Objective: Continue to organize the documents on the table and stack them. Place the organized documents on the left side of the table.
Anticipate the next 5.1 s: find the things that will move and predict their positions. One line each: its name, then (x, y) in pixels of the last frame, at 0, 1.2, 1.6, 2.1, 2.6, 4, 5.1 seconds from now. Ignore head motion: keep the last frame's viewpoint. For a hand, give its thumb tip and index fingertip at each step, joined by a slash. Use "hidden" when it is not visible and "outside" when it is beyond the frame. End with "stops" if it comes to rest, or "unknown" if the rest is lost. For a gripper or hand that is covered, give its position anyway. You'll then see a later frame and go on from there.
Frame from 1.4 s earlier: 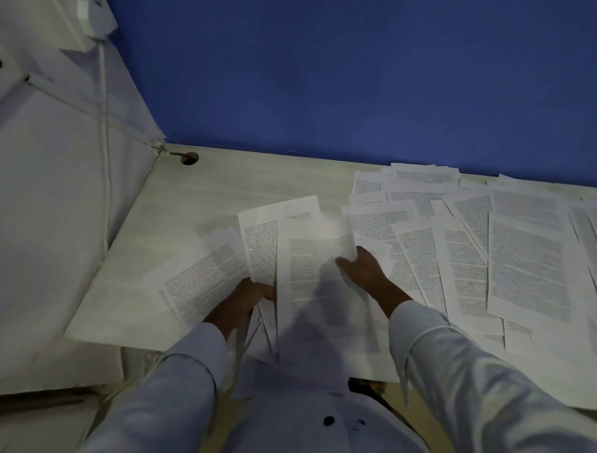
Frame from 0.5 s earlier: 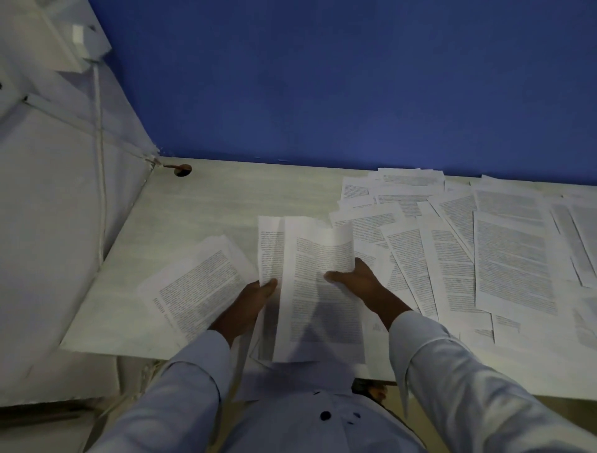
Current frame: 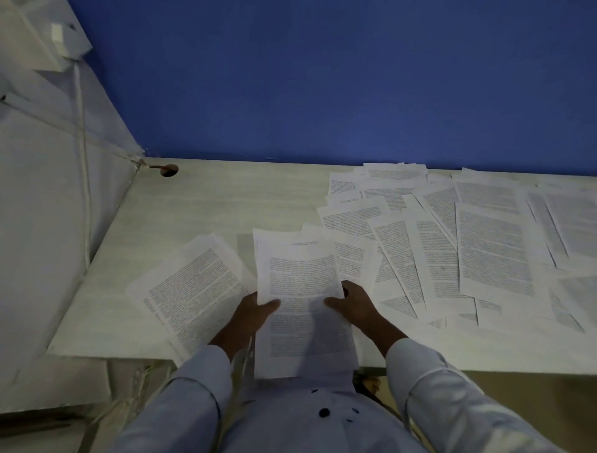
stack of printed papers: (300, 304) (339, 216) (345, 74) (375, 124) (324, 176) (221, 304) (213, 282)
left hand: (280, 295)/(277, 285) (315, 202)/(311, 192) (342, 109)/(333, 92) (370, 114)/(357, 102) (322, 193)/(307, 179) (171, 329)/(163, 331) (338, 254)/(319, 250)
right hand: (324, 301)/(326, 291) (372, 213)/(369, 208) (428, 188)/(402, 191) (431, 171)/(400, 173) (402, 192)/(402, 183) (269, 277)/(266, 273) (401, 273)/(412, 266)

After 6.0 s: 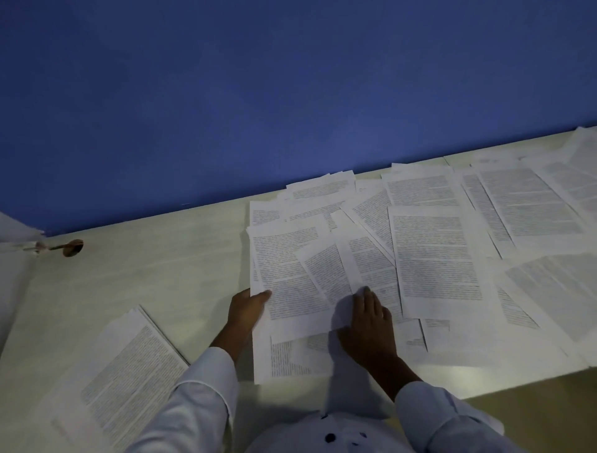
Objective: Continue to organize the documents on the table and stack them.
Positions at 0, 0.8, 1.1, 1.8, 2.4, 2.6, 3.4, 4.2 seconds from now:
stack of printed papers: (297, 278) (297, 287) (296, 292) (307, 289) (316, 288) (312, 289) (280, 286) (263, 335)
left hand: (270, 293)/(266, 287) (277, 303)/(274, 295) (278, 308)/(275, 300) (273, 296)/(270, 286) (273, 283)/(280, 294) (257, 278)/(279, 290) (259, 295)/(253, 289) (244, 326)/(241, 320)
right hand: (342, 331)/(360, 298) (343, 333)/(363, 300) (354, 329)/(364, 308) (378, 309)/(377, 307) (314, 309)/(317, 303) (356, 288)/(373, 276) (352, 292)/(360, 284) (330, 307)/(340, 297)

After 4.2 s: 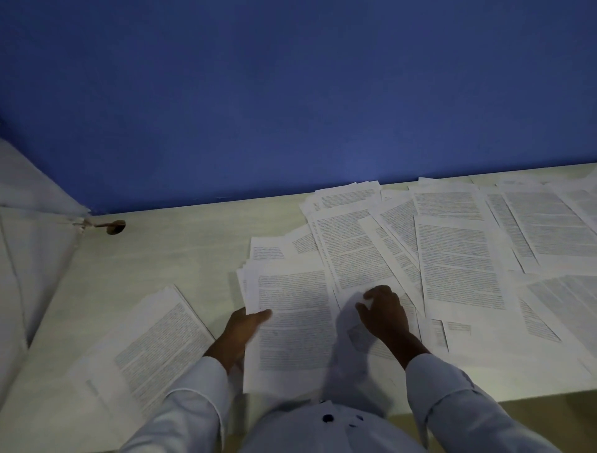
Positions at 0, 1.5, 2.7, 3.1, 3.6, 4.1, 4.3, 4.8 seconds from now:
stack of printed papers: (291, 322) (272, 312) (292, 306) (291, 309) (292, 280) (269, 207) (264, 227) (245, 244)
left hand: (274, 312)/(269, 307) (246, 317)/(249, 312) (246, 320)/(248, 309) (255, 297)/(263, 305) (264, 280)/(263, 271) (250, 222)/(243, 208) (251, 236)/(243, 224) (245, 274)/(238, 262)
right hand: (356, 303)/(366, 295) (358, 309)/(352, 298) (334, 291)/(350, 288) (309, 307)/(307, 294) (311, 284)/(312, 276) (344, 251)/(320, 248) (336, 249)/(310, 249) (325, 261)/(310, 255)

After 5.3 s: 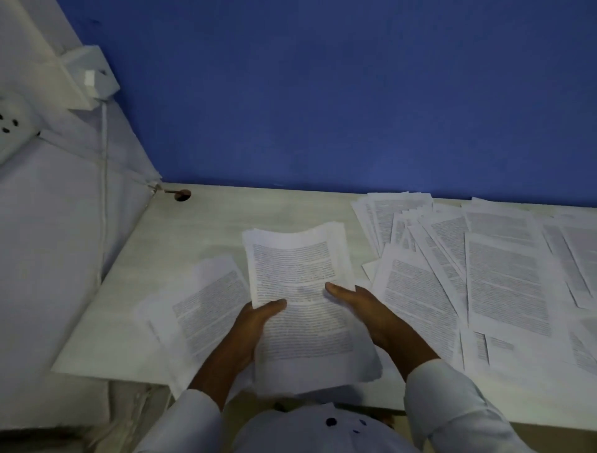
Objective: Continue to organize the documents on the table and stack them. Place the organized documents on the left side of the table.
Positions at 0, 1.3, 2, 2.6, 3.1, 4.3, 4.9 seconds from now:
stack of printed papers: (303, 306) (207, 308) stops
stack of printed papers: (415, 304) (415, 304) (415, 304) (410, 313) (408, 316) (371, 320) (382, 318)
left hand: (285, 303)/(288, 295) (232, 318)/(236, 314) (347, 308)/(333, 293) (370, 299)/(355, 272) (381, 285)/(365, 293) (333, 306)/(333, 300) (336, 311)/(336, 304)
right hand: (328, 283)/(318, 284) (325, 324)/(325, 326) (400, 346)/(443, 341) (431, 345)/(468, 349) (429, 352)/(454, 355) (435, 337)/(433, 326) (398, 357)/(415, 332)

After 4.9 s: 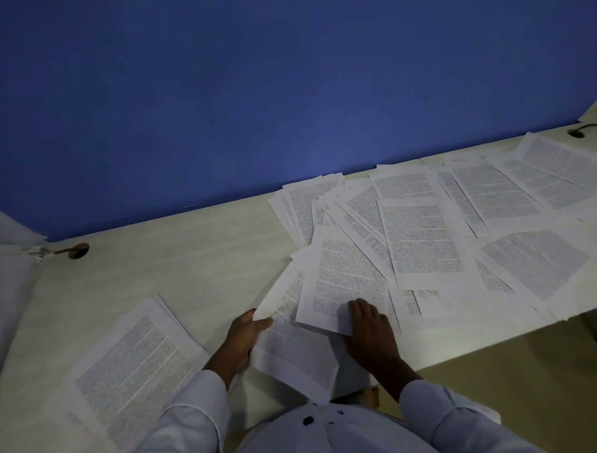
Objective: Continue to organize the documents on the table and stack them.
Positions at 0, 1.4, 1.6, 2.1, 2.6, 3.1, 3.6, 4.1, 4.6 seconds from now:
stack of printed papers: (322, 308) (308, 319) (312, 318) (304, 301) (308, 280) (309, 272) (288, 282) (293, 285) (299, 293)
left hand: (272, 321)/(272, 314) (282, 323)/(272, 317) (287, 321)/(282, 317) (286, 307)/(285, 301) (292, 288)/(293, 281) (295, 282)/(299, 278) (277, 294)/(278, 291) (259, 286)/(273, 290) (285, 312)/(283, 306)
right hand: (343, 341)/(351, 312) (342, 320)/(346, 314) (361, 311)/(367, 309) (377, 287)/(395, 273) (380, 277)/(402, 266) (359, 278)/(384, 252) (372, 264)/(367, 245) (326, 321)/(316, 309) (329, 303)/(328, 296)

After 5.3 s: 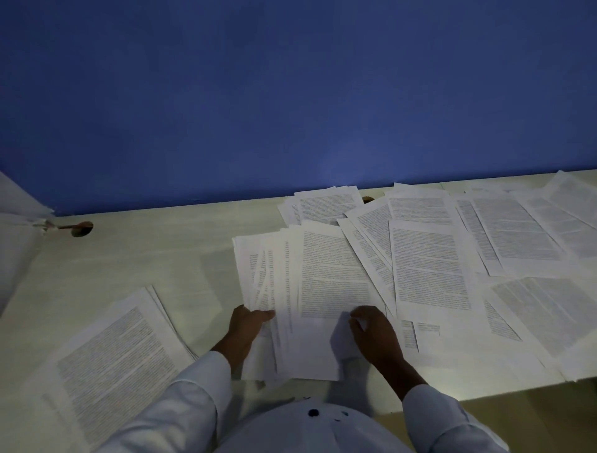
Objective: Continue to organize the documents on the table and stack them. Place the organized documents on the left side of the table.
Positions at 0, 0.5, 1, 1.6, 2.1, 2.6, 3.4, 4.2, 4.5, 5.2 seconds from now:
stack of printed papers: (303, 301) (220, 294) (222, 304) (216, 354) (196, 373) (80, 260) (121, 361) (128, 366) (113, 383) (104, 373)
left hand: (277, 312)/(267, 301) (198, 314)/(188, 303) (179, 331)/(182, 301) (184, 355)/(202, 336) (158, 370)/(179, 354) (40, 323)/(50, 290) (62, 363)/(71, 335) (95, 402)/(90, 383) (78, 424)/(72, 404) (159, 356)/(157, 343)
right hand: (354, 320)/(353, 314) (340, 312)/(346, 311) (264, 289)/(258, 282) (251, 313)/(245, 304) (210, 349)/(216, 328) (223, 300)/(214, 303) (207, 325)/(199, 324) (158, 367)/(160, 354) (159, 361)/(158, 347) (285, 340)/(284, 335)

